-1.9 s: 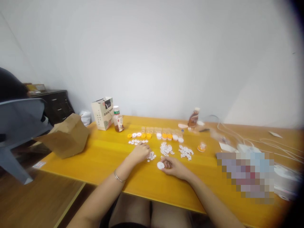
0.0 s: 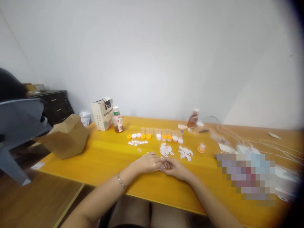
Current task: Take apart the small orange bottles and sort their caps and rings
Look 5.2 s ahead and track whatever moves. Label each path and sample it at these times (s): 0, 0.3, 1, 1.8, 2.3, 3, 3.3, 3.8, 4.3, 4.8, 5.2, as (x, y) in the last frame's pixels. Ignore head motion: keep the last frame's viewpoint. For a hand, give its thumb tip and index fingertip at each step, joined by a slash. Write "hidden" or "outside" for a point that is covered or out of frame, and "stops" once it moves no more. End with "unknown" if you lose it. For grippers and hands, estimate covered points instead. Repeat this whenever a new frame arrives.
large white disc cap: (161, 167) (160, 166) (161, 166) (160, 155) (142, 147) (123, 138) stops
small orange-capped container: (201, 149) (201, 149) (201, 149) (201, 149) (201, 149) (202, 148) (202, 147) (197, 148) (160, 174) (160, 174) (162, 168)
left hand: (161, 166)/(158, 166) (154, 155)/(152, 156) (140, 149)/(140, 151) (155, 155)/(157, 155) (124, 136)/(123, 138) (158, 161)/(159, 159) (163, 169)/(165, 171) (139, 142)/(141, 143) (129, 139)/(131, 138) (140, 140)/(140, 140) (161, 179)/(158, 168)
right hand: (161, 169)/(162, 167) (161, 170)/(161, 167) (162, 169)/(162, 165) (164, 159)/(163, 156) (170, 151)/(170, 153) (197, 144)/(208, 141) (199, 145)/(201, 142) (191, 144)/(193, 141) (157, 176)/(156, 169) (156, 178)/(158, 167) (158, 169)/(161, 166)

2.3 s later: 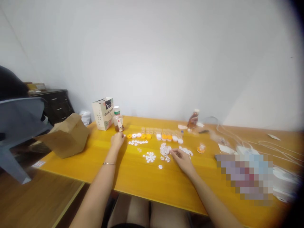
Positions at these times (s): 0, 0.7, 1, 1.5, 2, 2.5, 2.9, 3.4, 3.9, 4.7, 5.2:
large white disc cap: (142, 147) (123, 138) stops
small orange-capped container: (201, 150) (202, 148) (202, 148) (196, 148) (159, 173) (160, 173) (161, 168) stops
white plastic ring insert: hidden hidden hidden hidden (160, 171) (160, 171) (161, 166) (162, 166) (161, 164) stops
left hand: (124, 136)/(123, 137) (158, 161)/(159, 159) (162, 169)/(165, 171) (139, 142)/(141, 142) (129, 139)/(131, 138) (140, 140)/(140, 140) (160, 178)/(158, 168) (161, 175)/(160, 167) (160, 173)/(158, 165) (161, 169)/(166, 164) (162, 169)/(165, 163)
right hand: (170, 151)/(170, 153) (196, 144)/(207, 141) (198, 145)/(201, 143) (191, 144)/(193, 142) (157, 175)/(156, 168) (156, 177)/(158, 167) (157, 169)/(160, 166) (160, 169)/(160, 159) (160, 169)/(162, 158) (159, 169)/(159, 166) (159, 169)/(160, 168)

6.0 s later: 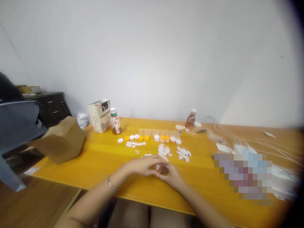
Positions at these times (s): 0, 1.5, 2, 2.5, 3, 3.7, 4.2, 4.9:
clear plastic cup: (155, 168) (135, 128) (136, 131) stops
white plastic ring insert: (158, 167) (158, 167) (158, 167) (155, 157) (155, 153) (160, 145) (162, 148) (161, 148)
left hand: (161, 174)/(165, 168) (139, 131)/(139, 127) (157, 170)/(160, 170) (157, 160)/(156, 157) (157, 157)/(159, 153) (159, 150)/(160, 146) (156, 152)/(162, 147) (159, 151)/(163, 147)
right hand: (157, 173)/(159, 172) (158, 172)/(157, 170) (158, 172)/(158, 172) (157, 172)/(156, 167) (161, 161)/(161, 161) (160, 147)/(160, 148) stops

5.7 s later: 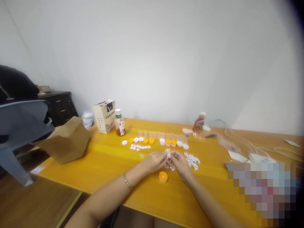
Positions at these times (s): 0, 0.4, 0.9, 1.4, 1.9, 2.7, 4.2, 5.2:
left hand: (167, 159)/(169, 154) (163, 156)/(166, 150) (162, 154)/(165, 152) (165, 157)/(165, 154) (164, 155)/(166, 158) (171, 158)/(169, 161) (167, 154)/(167, 158) (163, 151)/(162, 154)

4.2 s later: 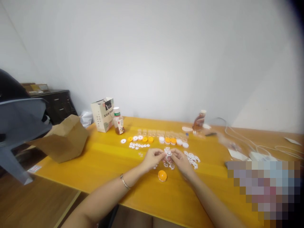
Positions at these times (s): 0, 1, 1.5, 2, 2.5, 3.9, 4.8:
small orange-capped container: (162, 175) (162, 175) (162, 175) (162, 175) (162, 175) (163, 173) (189, 143)
left hand: (167, 153)/(166, 157) (162, 150)/(161, 152) (164, 153)/(162, 155) (166, 160)/(166, 159) (163, 184)/(164, 173) (164, 183)/(163, 172) (166, 185)/(162, 172)
right hand: (169, 151)/(169, 154) (171, 154)/(169, 153) (170, 153)/(167, 150) (184, 148)/(182, 147) (195, 155)/(194, 156) (166, 178)/(166, 174) (188, 144)/(191, 146)

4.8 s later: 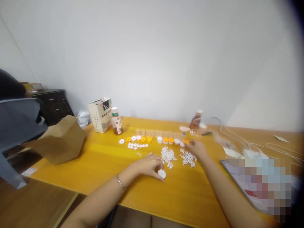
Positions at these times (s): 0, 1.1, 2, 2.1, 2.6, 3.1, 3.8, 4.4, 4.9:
left hand: (164, 183)/(161, 171) (162, 179)/(161, 172) (159, 174)/(158, 172) (158, 174)/(158, 173) (150, 158)/(150, 160) (159, 165)/(158, 165) (164, 173)/(164, 174) (153, 158)/(152, 158) (149, 158)/(150, 158)
right hand: (185, 143)/(188, 145) (168, 179)/(164, 169) (164, 175)/(163, 172) (164, 175)/(164, 172) (164, 176)/(164, 172) (163, 175)/(165, 172) (163, 175)/(166, 173) (163, 176)/(164, 171) (163, 176)/(164, 171)

